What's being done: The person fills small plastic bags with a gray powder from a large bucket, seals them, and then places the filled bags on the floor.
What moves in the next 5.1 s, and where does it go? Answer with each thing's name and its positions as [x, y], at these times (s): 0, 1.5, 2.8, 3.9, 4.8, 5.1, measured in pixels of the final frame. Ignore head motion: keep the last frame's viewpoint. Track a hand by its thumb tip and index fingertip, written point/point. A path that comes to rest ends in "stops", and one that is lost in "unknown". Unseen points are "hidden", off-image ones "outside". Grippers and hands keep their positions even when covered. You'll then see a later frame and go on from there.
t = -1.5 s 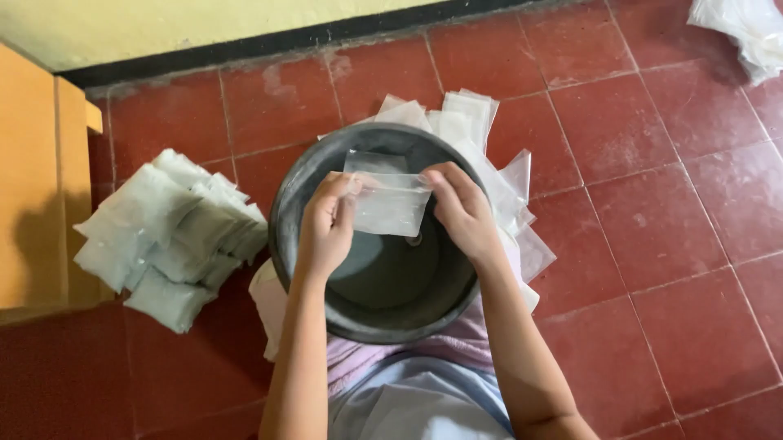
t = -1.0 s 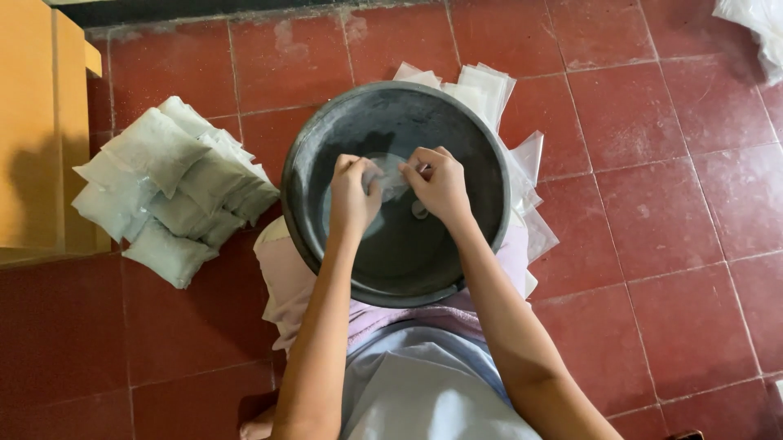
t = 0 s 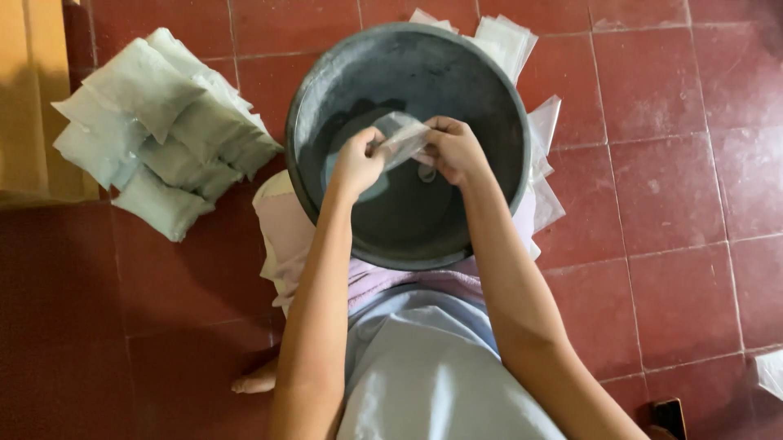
small clear plastic bag: [401, 138] [401, 141] [383, 139] [375, 135] [386, 148] [382, 154]
small white scoop: [427, 172] [427, 172] [427, 172] hidden [380, 181] [377, 129]
left hand: [390, 150]/[388, 150] [389, 153]/[387, 134] [362, 143]/[355, 140] [351, 134]/[350, 134] [359, 144]/[360, 123] [356, 149]/[359, 141]
right hand: [420, 137]/[415, 130] [425, 137]/[423, 135] [397, 133]/[386, 127] [397, 188]/[397, 177] [390, 183]/[369, 177] [395, 129]/[380, 116]

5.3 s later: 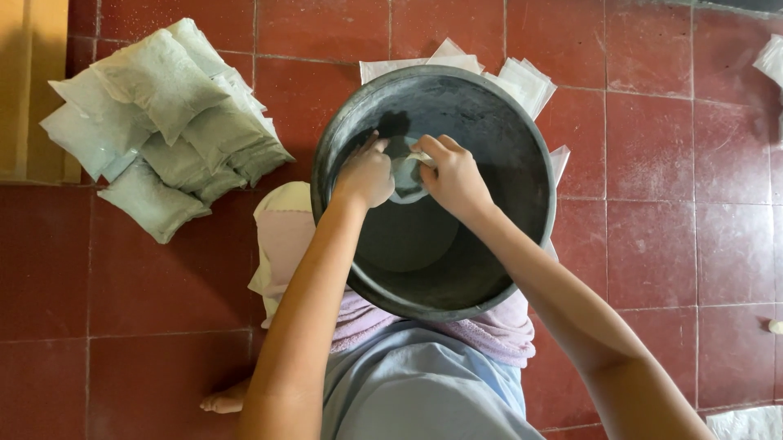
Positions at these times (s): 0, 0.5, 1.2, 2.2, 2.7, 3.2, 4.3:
small white scoop: [415, 165] [416, 142] [411, 232] [409, 181] [400, 167] hidden [385, 246]
right hand: [429, 166]/[417, 151] [420, 147]/[421, 130] [391, 219]/[386, 197] [420, 181]/[407, 166] [405, 166]/[401, 166] [432, 170]/[432, 171] [388, 239]/[376, 231]

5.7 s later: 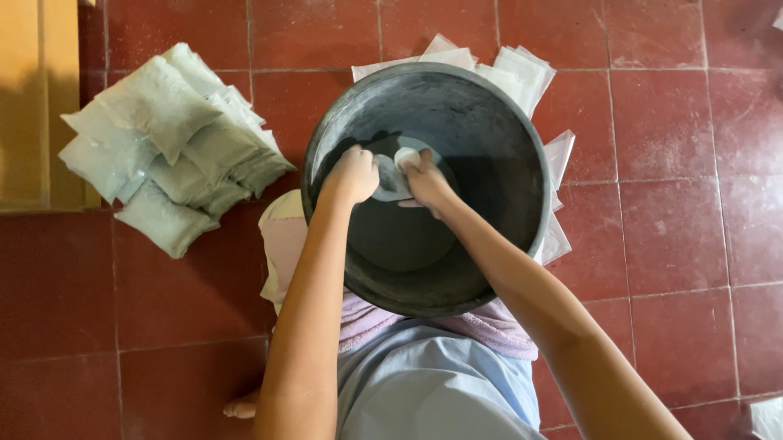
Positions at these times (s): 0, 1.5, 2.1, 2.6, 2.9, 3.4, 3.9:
small clear plastic bag: [389, 178] [394, 174] [397, 179] [390, 182] [394, 187] [403, 180] [410, 184]
small white scoop: [406, 159] hidden [391, 258] [411, 188] [398, 169] [409, 160] [429, 154]
left hand: [368, 166]/[366, 166] [371, 160]/[376, 165] [378, 164]/[381, 166] [376, 170]/[384, 170] [380, 170]/[385, 168] [389, 169]/[391, 163] [393, 174]/[398, 168]
right hand: [406, 161]/[416, 153] [388, 243]/[379, 238] [397, 258]/[386, 253] [422, 183]/[408, 173] [410, 166]/[404, 145] [421, 160]/[423, 153] [434, 156]/[442, 151]

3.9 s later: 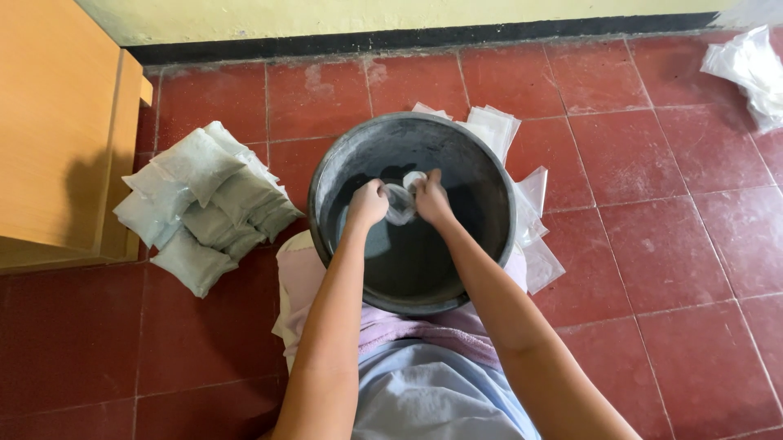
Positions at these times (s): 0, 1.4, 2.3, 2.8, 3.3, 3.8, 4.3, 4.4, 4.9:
small clear plastic bag: [399, 204] [391, 182] [392, 190] stops
small white scoop: [414, 181] [410, 230] [381, 259] [390, 180] [385, 157] [391, 145] [383, 208] [382, 220] [376, 269]
left hand: [382, 192]/[387, 190] [376, 166]/[379, 168] [379, 176]/[383, 175] [381, 176]/[383, 171] [376, 177]/[380, 173] [374, 179]/[378, 178] stops
right hand: [418, 181]/[424, 178] [418, 226]/[419, 222] [381, 256]/[375, 256] [399, 175]/[391, 166] [394, 160]/[393, 147] [400, 150]/[400, 132] [413, 243]/[411, 240] [407, 254]/[406, 251] [377, 264]/[371, 260]

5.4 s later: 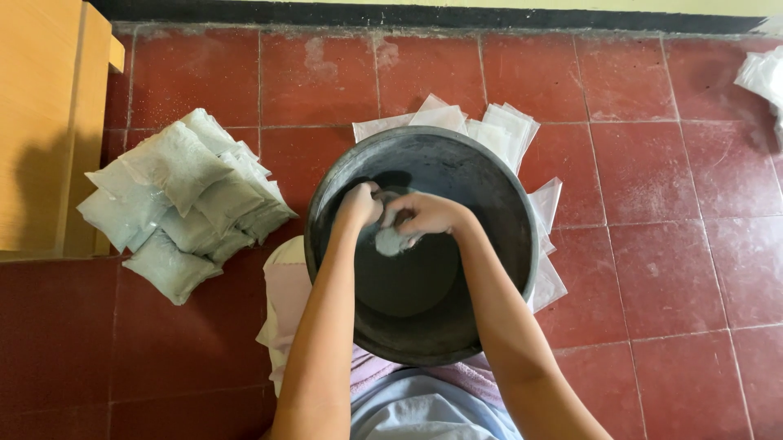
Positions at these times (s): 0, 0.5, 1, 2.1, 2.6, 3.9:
small white scoop: [390, 241] [394, 201] [394, 186] [404, 182] [407, 182] hidden
left hand: [374, 198]/[377, 192] [378, 200]/[378, 193] [377, 201]/[380, 195] [388, 208]/[383, 198] stops
right hand: [398, 234]/[383, 216] [401, 198]/[401, 185] [405, 191]/[405, 179] [413, 181]/[417, 176] [417, 183]/[417, 176] [390, 280]/[385, 272]

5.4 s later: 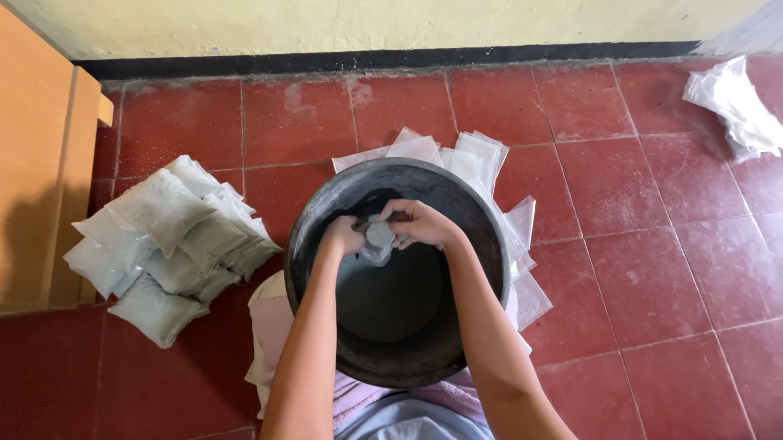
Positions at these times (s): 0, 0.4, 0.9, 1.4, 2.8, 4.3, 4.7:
small white scoop: [379, 233] [379, 217] [377, 219] [370, 221] [382, 210] hidden hidden
left hand: [367, 236]/[367, 226] [364, 233]/[365, 225] [365, 234]/[367, 226] [362, 237]/[372, 230] [353, 229]/[362, 224] [359, 229]/[366, 225] [361, 233]/[366, 228]
right hand: [389, 227]/[379, 219] [391, 212]/[382, 200] [388, 212]/[377, 199] [378, 224]/[377, 211] [385, 213]/[390, 211] [391, 283]/[392, 281] [377, 307]/[376, 300]

